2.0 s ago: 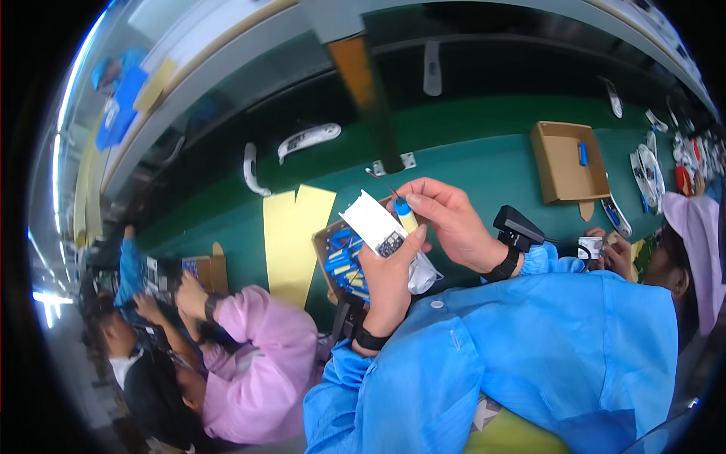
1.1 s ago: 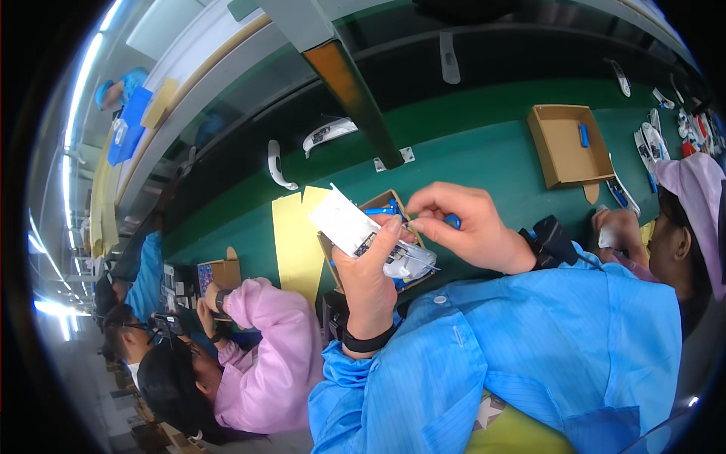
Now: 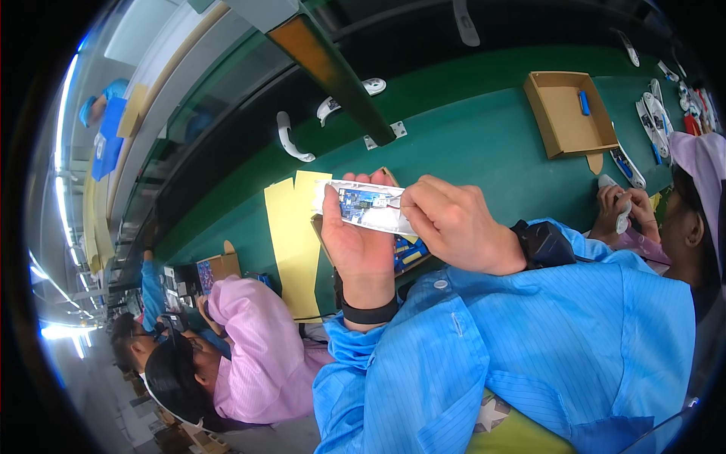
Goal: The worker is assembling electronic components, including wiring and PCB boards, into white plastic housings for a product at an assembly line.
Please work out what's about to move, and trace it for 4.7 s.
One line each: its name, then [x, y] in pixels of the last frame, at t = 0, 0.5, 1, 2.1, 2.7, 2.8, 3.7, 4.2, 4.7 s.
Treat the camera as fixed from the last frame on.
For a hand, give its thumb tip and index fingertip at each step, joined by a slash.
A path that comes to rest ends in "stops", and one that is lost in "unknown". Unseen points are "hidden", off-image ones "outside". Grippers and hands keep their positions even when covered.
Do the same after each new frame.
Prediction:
white plastic housing with circuit board: [370, 207] [364, 208] [346, 212] [302, 209] [307, 201] [300, 201] [337, 192] [488, 46] [555, 30]
white plastic housing with circuit board: [336, 103] [336, 103] [336, 103] [336, 103] [336, 103] [336, 103] [336, 103] [336, 103] [453, 7]
left hand: [325, 191]/[348, 179] [326, 190]/[348, 178] [323, 190]/[348, 178] [326, 192]/[354, 184] [324, 188]/[348, 182] [323, 189]/[345, 182] [331, 197]/[356, 190] [383, 183]/[395, 173] [390, 171]/[399, 168]
right hand: [412, 205]/[415, 203] [412, 210]/[418, 207] [403, 207]/[406, 201] [400, 209]/[406, 208] [395, 211]/[402, 204] [392, 211]/[400, 205] [387, 215]/[378, 171] [487, 50]/[494, 52] [500, 56]/[495, 43]

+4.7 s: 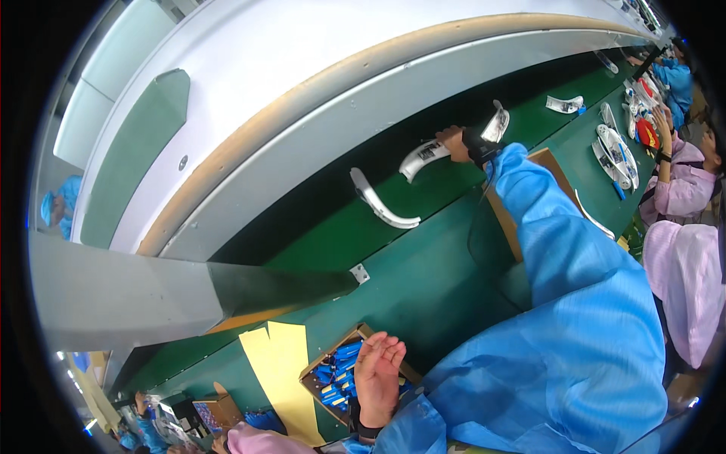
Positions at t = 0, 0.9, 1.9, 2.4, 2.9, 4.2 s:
white plastic housing with circuit board: [425, 155] [381, 360] [375, 359] [375, 360] [371, 358] [385, 365]
left hand: [376, 347]/[381, 337] [346, 390]/[373, 356] [342, 405]/[362, 371] [344, 412]/[364, 374] [344, 411]/[361, 374] [355, 419]/[378, 385]
right hand: [447, 149]/[439, 134] [415, 384]/[409, 363] [423, 389]/[426, 388] [425, 400]/[431, 401] [425, 400]/[434, 400] [415, 401]/[429, 395]

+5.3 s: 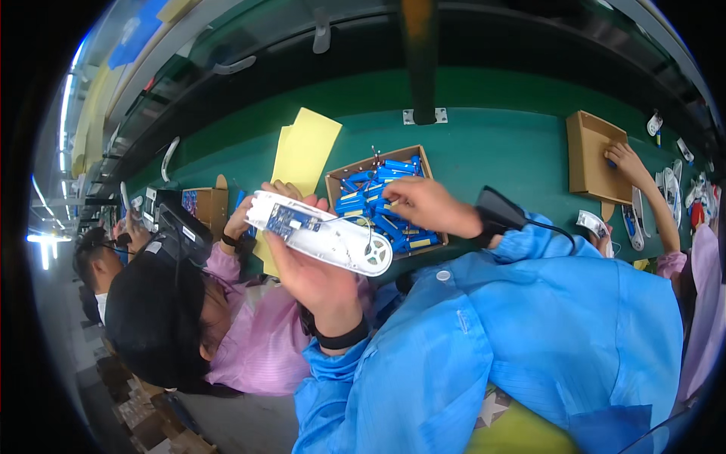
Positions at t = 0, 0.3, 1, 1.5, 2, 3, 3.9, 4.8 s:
white plastic housing with circuit board: [320, 233] [340, 232] [348, 213] [416, 190] [432, 194] [410, 187] [400, 200] [408, 193]
blue battery with wire lead: hidden hidden [447, 148] [479, 184] [483, 209] hidden hidden hidden
left hand: [267, 233]/[286, 196] [288, 223]/[313, 196] [370, 198]/[358, 189] [453, 182]/[445, 173] [469, 198]/[457, 179] [357, 154]/[413, 150] [430, 180]/[424, 175] [385, 148]/[410, 159]
right hand: [396, 211]/[392, 198] [397, 218]/[388, 203] [440, 144]/[445, 139] [475, 173]/[476, 177] [470, 177]/[462, 178] [459, 202]/[466, 200] [467, 203]/[472, 195] [448, 204]/[456, 203]

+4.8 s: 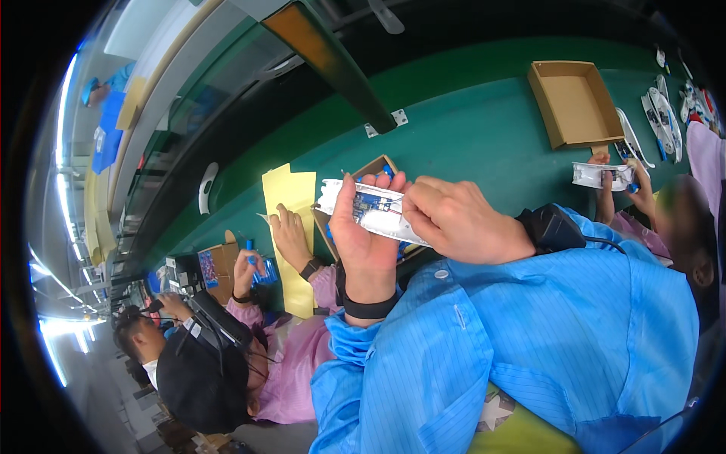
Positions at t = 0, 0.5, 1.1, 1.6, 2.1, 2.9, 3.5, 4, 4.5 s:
white plastic housing with circuit board: [377, 211] [368, 215] [378, 227] [377, 234] [372, 236] [394, 247] [406, 250] [412, 248] [386, 189]
left hand: [343, 179]/[367, 180] [343, 180]/[366, 182] [359, 185]/[378, 186] [360, 187]/[381, 190] [366, 192]/[391, 191] [379, 188]/[399, 181] [387, 188]/[412, 192] [386, 195]/[415, 196] [367, 182]/[401, 176]
right hand: [410, 212]/[418, 208] [409, 214]/[414, 205] [412, 217]/[424, 211] [414, 218]/[424, 214] [415, 224]/[426, 219] [426, 224]/[428, 218] [443, 231]/[439, 224] [440, 232]/[432, 226] [421, 229]/[420, 161]

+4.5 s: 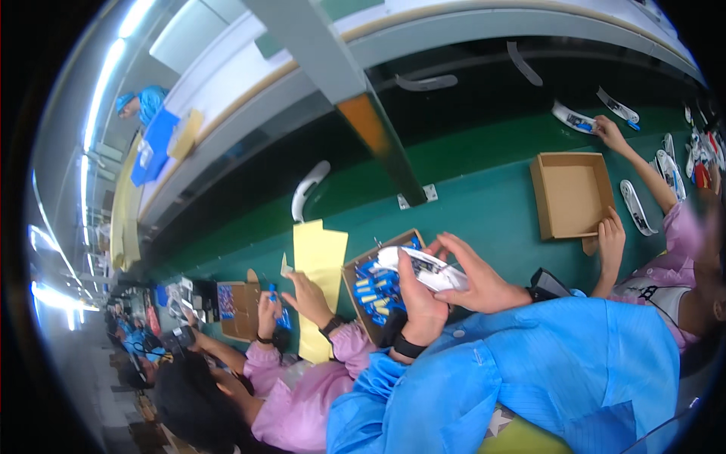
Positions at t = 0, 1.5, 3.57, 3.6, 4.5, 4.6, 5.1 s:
white plastic housing with circuit board: [424, 269] [571, 158] stops
white plastic housing with circuit board: [307, 188] [312, 187] [422, 310] [422, 308] [426, 298] [423, 299] [430, 303]
left hand: [398, 252]/[427, 249] [318, 178]/[324, 181] [434, 279]/[419, 264] [429, 278]/[415, 263] [435, 272]/[420, 259] [436, 275]/[421, 261] [388, 263]/[419, 262]
right hand: [442, 297]/[446, 239] [458, 164]/[456, 153] [451, 283]/[445, 265] [452, 283]/[446, 267] [459, 280]/[457, 273] [457, 285]/[457, 280] [459, 292]/[463, 294]

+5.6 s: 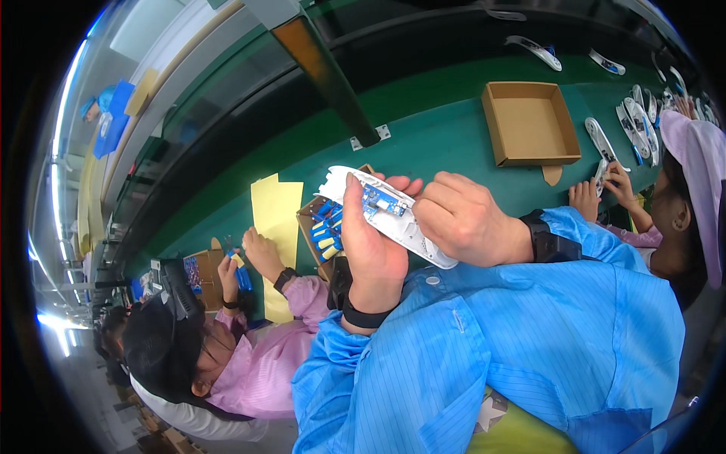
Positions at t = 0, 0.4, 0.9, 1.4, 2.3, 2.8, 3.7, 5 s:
white plastic housing with circuit board: [388, 215] [384, 211] [387, 216] [389, 230] [336, 256] [348, 222] [343, 223] [357, 216]
blue battery with wire lead: hidden hidden hidden hidden [373, 194] [418, 206] hidden hidden
left hand: [346, 179]/[378, 177] [347, 179]/[378, 175] [355, 184]/[390, 181] [354, 198]/[386, 198] [341, 236]/[343, 231] [366, 201]/[366, 199] [375, 204]/[370, 200] [326, 188]/[347, 186]
right hand: [423, 216]/[432, 216] [424, 218]/[425, 208] [419, 212]/[424, 207] [410, 221]/[407, 214] [373, 196]/[366, 186] [402, 220]/[400, 210] [395, 205]/[399, 199] [392, 214]/[399, 217]

